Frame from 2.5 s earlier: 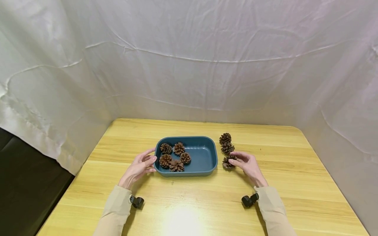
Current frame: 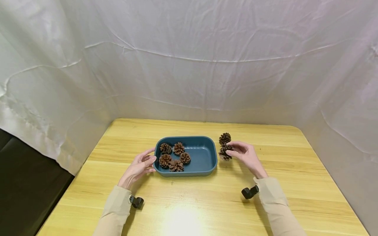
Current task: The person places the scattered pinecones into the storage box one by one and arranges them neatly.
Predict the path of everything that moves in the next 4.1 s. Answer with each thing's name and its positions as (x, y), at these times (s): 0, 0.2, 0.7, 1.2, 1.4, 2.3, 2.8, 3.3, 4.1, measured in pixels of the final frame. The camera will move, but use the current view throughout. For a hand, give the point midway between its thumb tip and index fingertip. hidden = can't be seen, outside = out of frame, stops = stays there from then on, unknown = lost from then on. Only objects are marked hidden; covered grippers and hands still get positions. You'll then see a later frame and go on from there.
brown pinecone: (226, 153) (224, 154) (218, 154) (212, 155) (210, 156) (201, 159) (199, 161) (197, 162) hidden
right hand: (228, 148) (226, 148) (219, 149) (213, 151) (210, 152) (201, 155) (198, 158) (196, 160) unknown

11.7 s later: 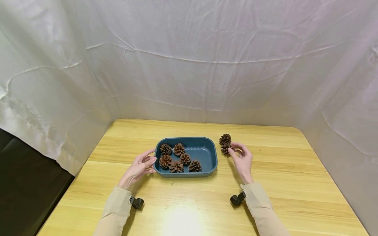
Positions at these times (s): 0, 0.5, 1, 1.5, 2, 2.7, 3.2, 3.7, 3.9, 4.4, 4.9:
right hand: (232, 146) (232, 146) (230, 147) (229, 148) (229, 149) (229, 148) (230, 150) (227, 151) stops

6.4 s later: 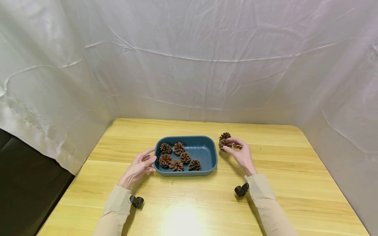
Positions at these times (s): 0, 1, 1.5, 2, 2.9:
brown pinecone: (225, 145) (220, 137) (213, 136) (207, 136) (200, 139)
right hand: (226, 143) (221, 135) (215, 134) (209, 134) (202, 137)

